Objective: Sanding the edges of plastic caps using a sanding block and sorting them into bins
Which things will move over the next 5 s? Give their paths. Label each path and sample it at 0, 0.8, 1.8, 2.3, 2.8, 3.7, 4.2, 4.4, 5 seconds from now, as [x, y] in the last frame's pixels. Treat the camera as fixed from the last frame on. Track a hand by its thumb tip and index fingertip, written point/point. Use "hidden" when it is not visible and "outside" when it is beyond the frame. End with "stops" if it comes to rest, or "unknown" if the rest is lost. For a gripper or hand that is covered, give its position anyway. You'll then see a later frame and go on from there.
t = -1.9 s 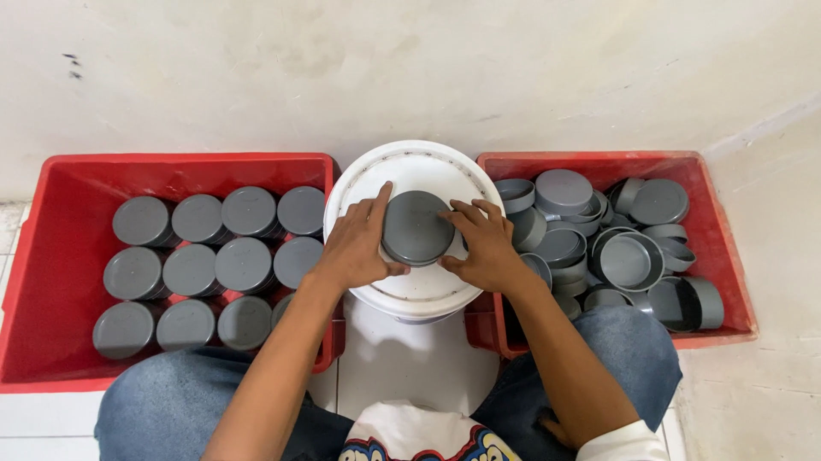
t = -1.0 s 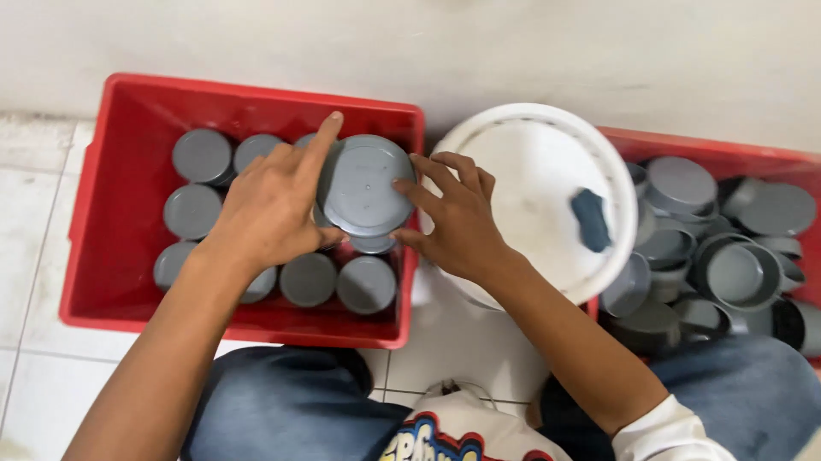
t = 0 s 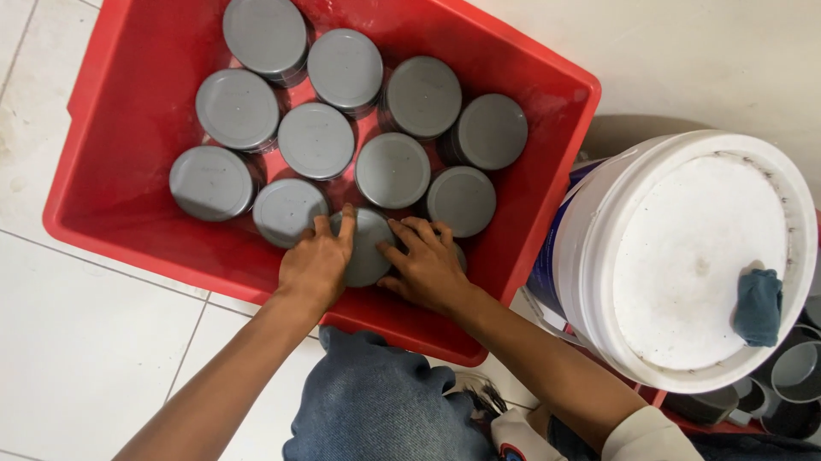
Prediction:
gray plastic cap: [800, 371] [800, 371] [800, 371] [800, 371] [800, 371] [784, 365] [803, 361] [817, 344] outside
left hand: [327, 273]/[345, 205] [333, 260]/[348, 206] [410, 277]/[392, 160] [747, 379]/outside outside [757, 378]/outside [781, 372]/outside [792, 364]/outside [796, 318]/outside
right hand: [383, 281]/[383, 249] [392, 269]/[389, 240] [472, 244]/[482, 203] [777, 322]/outside outside [806, 424]/outside outside outside outside

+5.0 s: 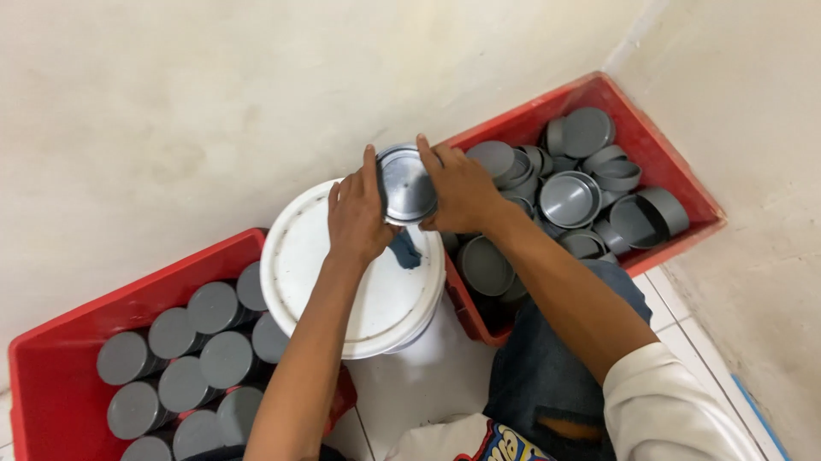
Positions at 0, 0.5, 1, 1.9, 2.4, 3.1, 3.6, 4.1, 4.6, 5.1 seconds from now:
gray plastic cap: [405, 184] [339, 250] [342, 255] [347, 259] [356, 253] [347, 259] [351, 256] [348, 260] [354, 254] [345, 260]
dark blue sanding pad: [405, 248] [405, 248] [405, 248] [348, 244] [332, 258] [348, 234] [339, 279] [351, 233] [339, 274] [336, 249]
left hand: [397, 229]/[368, 149] [327, 301]/[293, 221] [350, 306]/[287, 240] [361, 301]/[297, 240] [358, 302]/[302, 242] stops
right hand: [426, 228]/[419, 140] [350, 296]/[340, 216] [383, 215]/[388, 203] [351, 253]/[344, 250] [340, 279]/[337, 280] [363, 251]/[361, 248] [353, 283]/[348, 290] [369, 258]/[362, 250] [345, 278]/[338, 281] [329, 249]/[330, 242]

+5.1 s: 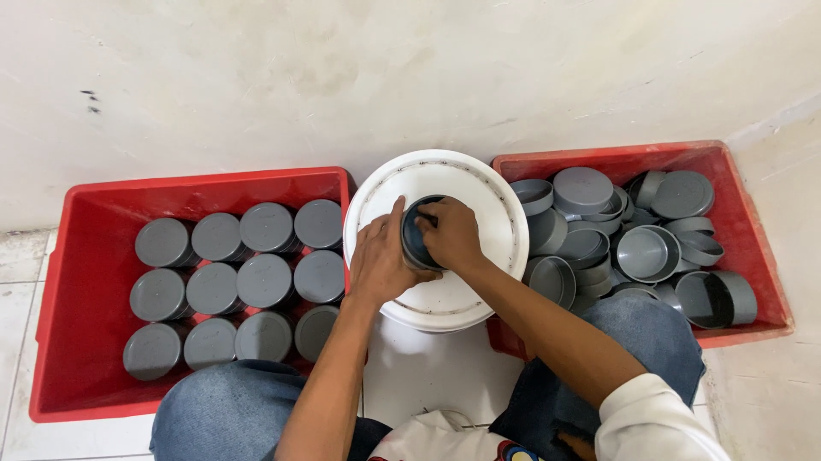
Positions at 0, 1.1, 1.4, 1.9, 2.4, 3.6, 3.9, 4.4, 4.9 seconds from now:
gray plastic cap: [428, 232] [433, 230] [432, 231] [434, 230] [433, 229] [426, 215] stops
dark blue sanding pad: [425, 218] hidden hidden hidden [443, 221] [473, 259] [472, 258] [462, 249] [490, 229]
left hand: [436, 275]/[401, 198] [434, 276]/[399, 197] [435, 275]/[400, 197] [436, 275]/[398, 196] [434, 274]/[401, 197] [454, 286]/[467, 265] [458, 287]/[474, 265] [452, 276]/[462, 263] [440, 250]/[428, 246]
right hand: [421, 216]/[420, 209] [449, 262]/[437, 264] [459, 239]/[452, 235] [408, 234]/[416, 232] [451, 244]/[440, 233] [478, 251]/[482, 237] [480, 233]/[480, 235] [465, 279]/[463, 262] [490, 236]/[489, 218]

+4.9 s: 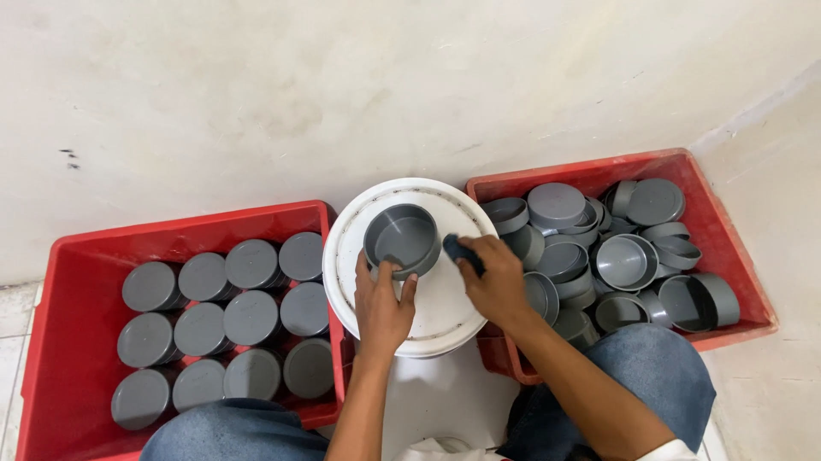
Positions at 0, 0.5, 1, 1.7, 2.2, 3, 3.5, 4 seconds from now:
gray plastic cap: [402, 241] [417, 258] [421, 246] [419, 249] [423, 247] [430, 245] stops
dark blue sanding pad: [460, 252] [432, 243] [450, 219] [416, 248] [457, 243] [471, 224] [427, 246] [469, 235]
left hand: [413, 276]/[401, 272] [423, 280]/[400, 258] [413, 269]/[398, 237] [415, 270]/[402, 235] [413, 272]/[402, 232] [420, 274]/[405, 237] [420, 274]/[408, 229] [416, 271]/[400, 230]
right hand: [461, 259]/[458, 242] [443, 248]/[427, 249] [465, 226]/[453, 214] [428, 256]/[409, 251] [455, 240]/[449, 226] [476, 227]/[476, 214] [442, 256]/[422, 247] [476, 233]/[474, 221]

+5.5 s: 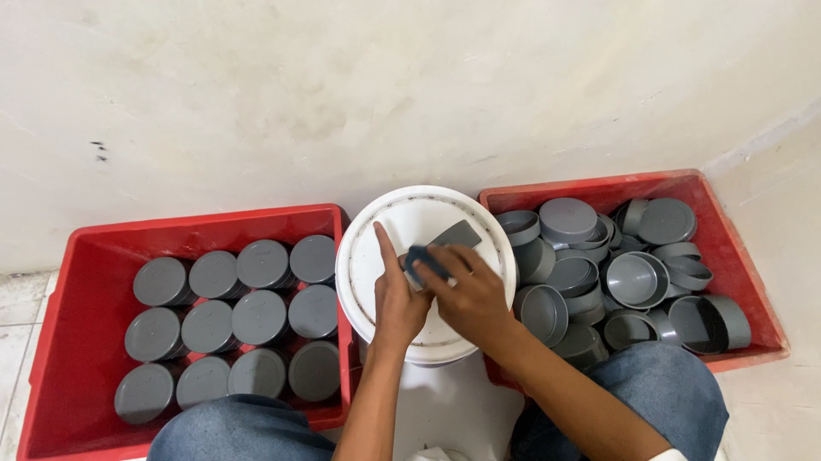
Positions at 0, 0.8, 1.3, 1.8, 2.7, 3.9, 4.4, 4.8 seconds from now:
gray plastic cap: [443, 250] [436, 257] [433, 260] [432, 261] [427, 264] [439, 264] stops
dark blue sanding pad: [425, 265] [478, 244] [476, 244] [447, 287] [415, 232] [473, 258] [428, 235] [453, 274]
left hand: [434, 287]/[372, 229] [421, 259]/[399, 237] [440, 276]/[398, 233] [440, 306]/[383, 234] [439, 306]/[383, 235] [446, 309]/[407, 240] [445, 307]/[401, 242] [445, 304]/[397, 239]
right hand: [437, 271]/[415, 265] [480, 244]/[482, 237] [478, 248]/[478, 235] [454, 300]/[442, 292] [425, 240]/[412, 229] [481, 274]/[468, 260] [441, 248]/[425, 238] [468, 288]/[449, 282]

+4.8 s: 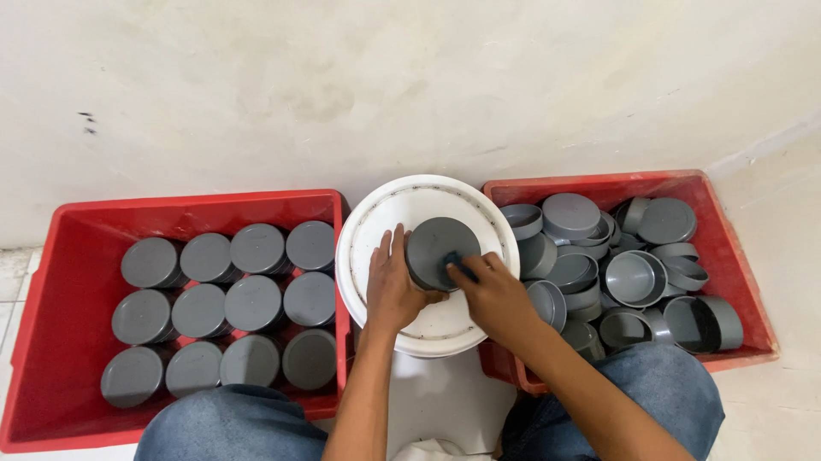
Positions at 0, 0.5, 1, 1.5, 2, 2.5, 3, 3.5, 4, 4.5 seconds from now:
gray plastic cap: [441, 254] [440, 253] [440, 254] [444, 253] [435, 255] [446, 253] [433, 246] [438, 256] [429, 259] [318, 243]
dark blue sanding pad: [457, 266] [419, 242] [462, 231] [438, 267] [425, 226] [472, 261] [487, 245] [479, 246] stops
left hand: [447, 296]/[400, 228] [443, 297]/[399, 229] [448, 300]/[405, 234] [446, 297]/[400, 228] [445, 297]/[398, 227] [448, 300]/[411, 225] [423, 290]/[431, 245] [429, 302]/[408, 226] [423, 303]/[405, 217] [303, 293]/[287, 197]
right hand: [470, 281]/[452, 274] [434, 260]/[414, 247] [473, 247]/[456, 234] [451, 285]/[433, 274] [434, 244]/[418, 229] [482, 276]/[465, 264] [476, 264]/[473, 237] [454, 289]/[457, 271] [450, 291]/[454, 252] [338, 286]/[346, 249]

